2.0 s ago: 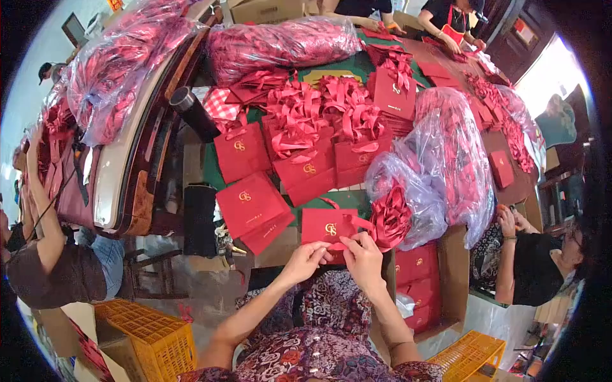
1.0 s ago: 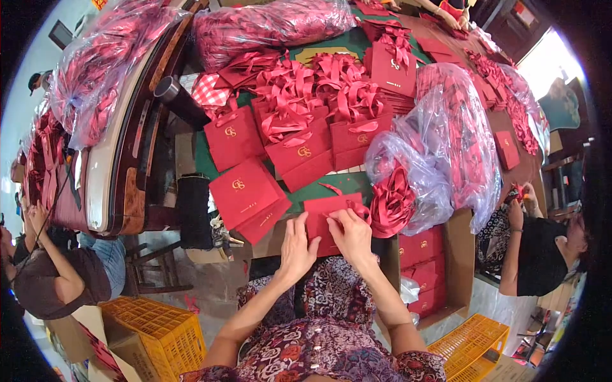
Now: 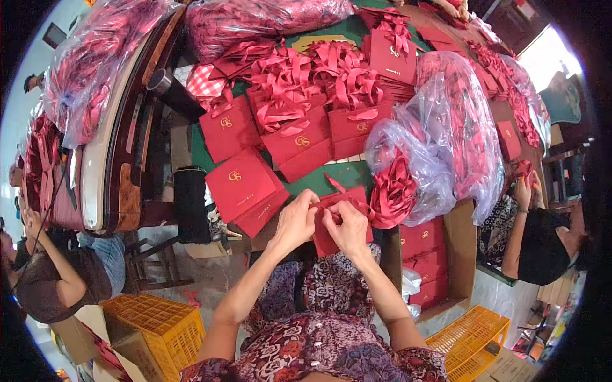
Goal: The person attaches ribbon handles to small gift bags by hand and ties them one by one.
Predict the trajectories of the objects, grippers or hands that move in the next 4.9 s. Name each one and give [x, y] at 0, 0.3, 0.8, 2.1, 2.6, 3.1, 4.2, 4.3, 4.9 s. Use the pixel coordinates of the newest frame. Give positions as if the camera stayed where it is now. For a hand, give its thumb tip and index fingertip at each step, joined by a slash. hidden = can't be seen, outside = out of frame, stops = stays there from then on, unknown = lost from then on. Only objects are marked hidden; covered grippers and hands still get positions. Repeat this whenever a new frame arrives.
red paper gift bag with gold logo: [339, 221] [342, 221] [331, 231] [326, 236] [326, 236] [335, 228] [319, 226] [317, 217] [319, 214]
red satin ribbon: [360, 206] [361, 208] [337, 244] [328, 233] [331, 229] [338, 210] [333, 183] [335, 176] [334, 173]
red satin ribbon: hidden hidden hidden hidden hidden hidden hidden [375, 197] [352, 200]
left hand: [314, 209]/[313, 201] [316, 210]/[317, 204] [323, 217]/[321, 209] [319, 195]/[315, 187] [323, 195]/[320, 194] [319, 227]/[309, 199] [338, 251]/[340, 228] [342, 241]/[341, 219] [321, 201]/[324, 204]
right hand: [328, 212]/[334, 212] [327, 212]/[333, 211] [330, 206]/[331, 206] [328, 191]/[332, 188] [332, 189]/[331, 186] [351, 179]/[347, 181] [375, 204]/[380, 202] [369, 200]/[376, 198] [326, 228]/[330, 224]

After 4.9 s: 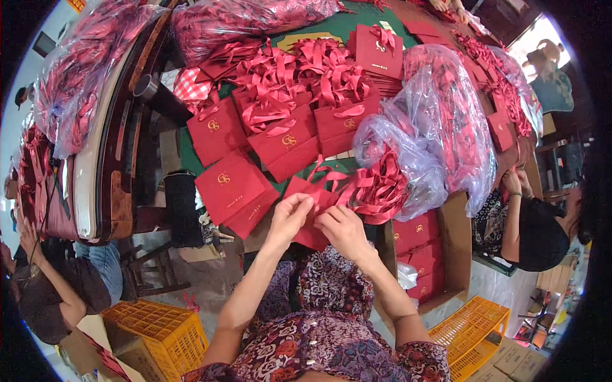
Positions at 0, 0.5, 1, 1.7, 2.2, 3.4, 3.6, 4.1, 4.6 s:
red paper gift bag with gold logo: [311, 212] [311, 212] [311, 212] [311, 220] [315, 226] [307, 232] [302, 227] [311, 225] [312, 219]
red satin ribbon: [322, 171] [322, 171] [322, 171] [324, 173] [314, 182] [314, 196] [320, 198] hidden hidden
red satin ribbon: [342, 197] [326, 210] [323, 204] [346, 195] [344, 195] [345, 191] [346, 188] [328, 200] [327, 216]
left hand: [310, 199]/[314, 202] [305, 207]/[309, 206] [312, 217]/[315, 212] [324, 212]/[326, 191] [319, 208]/[319, 203] [325, 226]/[326, 222] [327, 228]/[333, 222] [320, 219]/[314, 216] [318, 203]/[315, 198]
right hand: [318, 227]/[321, 222] [347, 198]/[348, 183] [334, 202]/[328, 196] [340, 213]/[342, 209] [331, 211]/[335, 210] [335, 216]/[332, 215] [333, 219]/[331, 216] [346, 189]/[347, 189] [325, 247]/[335, 239]

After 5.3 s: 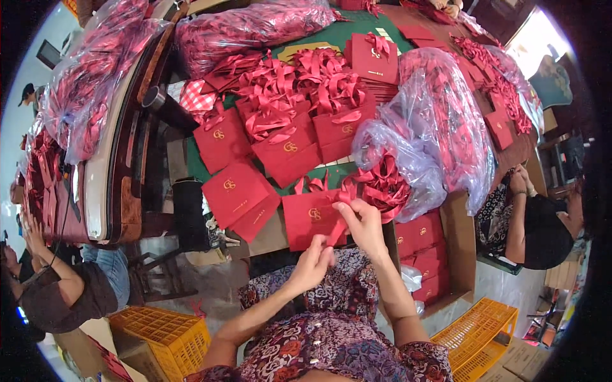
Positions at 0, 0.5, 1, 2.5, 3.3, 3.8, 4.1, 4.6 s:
red paper gift bag with gold logo: [314, 221] [314, 221] [313, 220] [322, 235] [312, 239] [316, 240] stops
red satin ribbon: [313, 183] [313, 183] [312, 184] hidden hidden [316, 197] hidden hidden
red satin ribbon: [338, 227] [340, 209] [345, 202] [320, 203] [317, 244] [320, 244] stops
left hand: [330, 249]/[330, 242] [307, 237]/[303, 229] [298, 211]/[296, 196] [321, 216]/[318, 209] [307, 224]/[305, 221] [301, 205]/[295, 203] [309, 206]/[301, 204] [313, 209]/[307, 211]
right hand: [338, 207]/[337, 210] [314, 243]/[316, 228] [314, 220]/[318, 215] [330, 208]/[329, 205] [309, 206]/[310, 205] [334, 194]/[338, 193] [324, 201]/[331, 194] [326, 208]/[326, 200]

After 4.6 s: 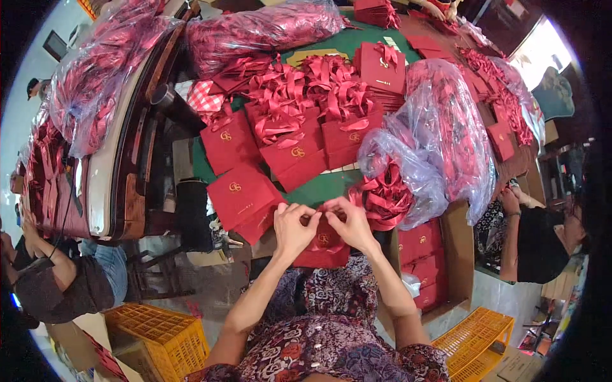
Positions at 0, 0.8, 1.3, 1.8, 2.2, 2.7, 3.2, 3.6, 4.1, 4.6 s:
red paper gift bag with gold logo: [322, 244] [330, 239] [316, 258] [211, 148] [218, 147] [226, 147] stops
red paper gift bag with gold logo: [240, 195] [240, 195] [240, 195] [240, 195] [240, 195] [244, 199] [246, 203] [294, 249] [299, 249] [317, 247]
red satin ribbon: [328, 247] [337, 230] [326, 226] [197, 123] [205, 127] [214, 128] stops
red satin ribbon: hidden hidden hidden hidden hidden [362, 195] [326, 210] [337, 189] [345, 177] [348, 189]
left hand: [317, 214]/[311, 216] [317, 233]/[309, 209] [302, 247]/[296, 226] [195, 149]/[191, 139] [207, 147]/[195, 143] [244, 191]/[224, 176] [239, 194]/[223, 192] [293, 231]/[278, 227] [302, 233]/[298, 221] [317, 231]/[312, 218]
right hand: [330, 213]/[330, 206] [337, 196]/[335, 198] [341, 184]/[340, 180] [328, 225]/[326, 215] [327, 230]/[326, 222] [347, 208]/[350, 204] [332, 213]/[330, 213] [347, 195]/[350, 186] [327, 218]/[327, 211] [329, 233]/[334, 230]

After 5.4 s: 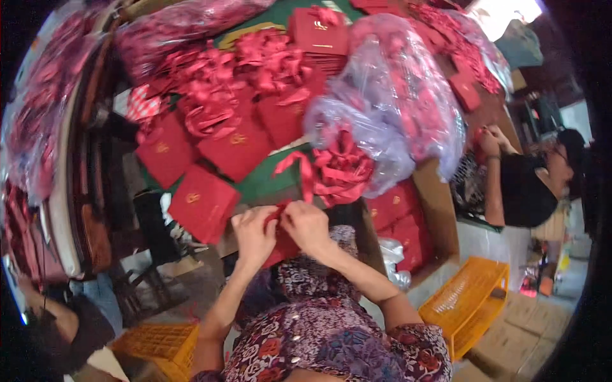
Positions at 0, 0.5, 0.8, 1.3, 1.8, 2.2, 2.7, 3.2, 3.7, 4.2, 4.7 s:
red paper gift bag with gold logo: [280, 241] [283, 257] [282, 249] [271, 259] [261, 254] [268, 247] [286, 223] [289, 222] [287, 223] [289, 224] [282, 230]
red satin ribbon: [298, 167] [296, 168] [299, 173] [296, 176] [281, 221] [292, 220] [281, 187] [281, 185] [279, 184] [283, 184] [285, 182]
left hand: [274, 222]/[274, 210] [270, 229]/[265, 225] [283, 238]/[281, 235] [285, 238]/[280, 233] [267, 228]/[262, 226] [272, 214]/[266, 211] [268, 212]/[266, 198] [268, 219]/[263, 210] [262, 214]/[263, 208] [266, 216]/[267, 212] [274, 217]/[271, 212]
right hand: [285, 217]/[290, 214] [277, 221]/[280, 216] [286, 229]/[285, 227] [279, 205]/[280, 204] [286, 183]/[292, 179] [303, 179]/[308, 177] [287, 207]/[291, 202] [281, 214]/[285, 209] [279, 216]/[284, 212] [277, 218]/[280, 212] [284, 204]/[283, 199]

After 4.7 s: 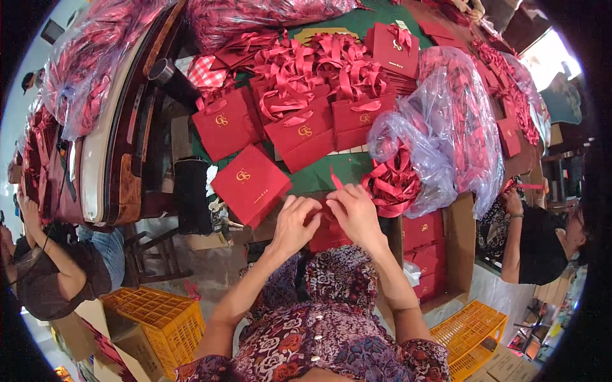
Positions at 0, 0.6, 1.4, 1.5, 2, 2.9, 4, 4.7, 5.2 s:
red paper gift bag with gold logo: [330, 227] [329, 228] [330, 234] [331, 234] [330, 228] [292, 211] [323, 225] stops
red satin ribbon: [338, 183] [332, 232] [334, 228] [336, 228] [337, 228] [303, 177] [332, 173] stops
red satin ribbon: hidden hidden hidden hidden hidden [371, 182] [352, 183] [357, 198] [358, 186]
left hand: [318, 215]/[316, 208] [320, 215]/[318, 210] [326, 193]/[319, 186] [325, 193]/[319, 189] [326, 196]/[323, 184] [289, 220]/[280, 202] [339, 207]/[341, 201] [345, 220]/[344, 213] [339, 217]/[344, 199]
right hand: [333, 204]/[333, 199] [327, 194]/[326, 195] [332, 189]/[335, 185] [336, 187]/[340, 184] [338, 188]/[338, 186] [360, 197]/[370, 190] [358, 209]/[355, 203] [378, 181]/[367, 185] [358, 223]/[362, 221]

